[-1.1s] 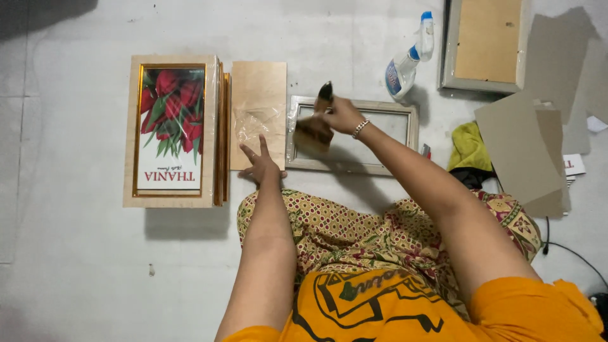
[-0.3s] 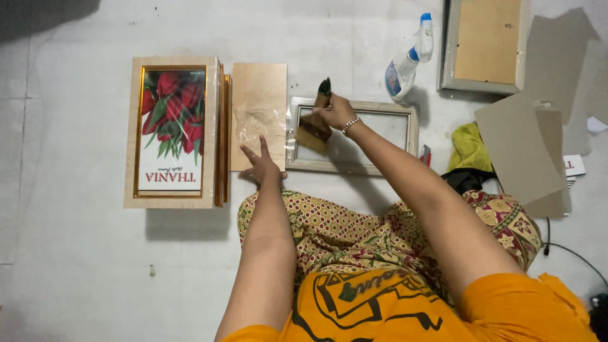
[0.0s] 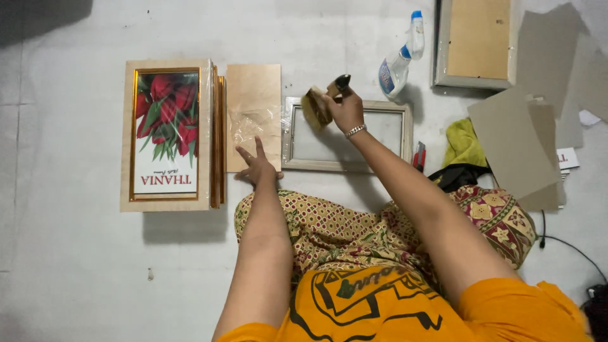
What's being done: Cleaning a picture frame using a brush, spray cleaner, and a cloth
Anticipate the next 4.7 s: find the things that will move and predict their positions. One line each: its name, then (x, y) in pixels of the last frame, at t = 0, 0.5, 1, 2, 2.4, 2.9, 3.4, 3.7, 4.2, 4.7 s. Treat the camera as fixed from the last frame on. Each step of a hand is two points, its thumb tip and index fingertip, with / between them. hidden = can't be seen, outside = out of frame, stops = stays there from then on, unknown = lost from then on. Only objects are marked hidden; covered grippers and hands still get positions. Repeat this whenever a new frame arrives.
wide wooden-handled paintbrush: (325, 104) (441, 110) (450, 107) (443, 118) stops
spray cleaner bottle with blue nozzle: (398, 66) (398, 66) (398, 66) (398, 66) (400, 60) (413, 101) (435, 150) (398, 148) (397, 83) (405, 64)
right hand: (323, 97)/(331, 94) (427, 111)/(437, 108) (438, 124)/(437, 113) (408, 131)/(406, 116) (389, 59)/(415, 50) (434, 70)/(432, 67) (399, 138)/(414, 142) (368, 137)/(377, 137) (395, 65)/(418, 49) (404, 72)/(422, 41)

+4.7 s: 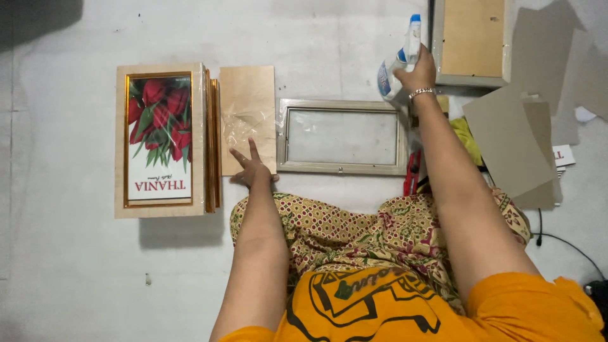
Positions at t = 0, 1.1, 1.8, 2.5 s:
yellow-green and black cloth: (466, 145) (468, 144) (307, 149) (347, 136)
right hand: (398, 75)/(416, 44) (485, 137)/(490, 128) (299, 162)/(295, 154) (345, 143)/(344, 135)

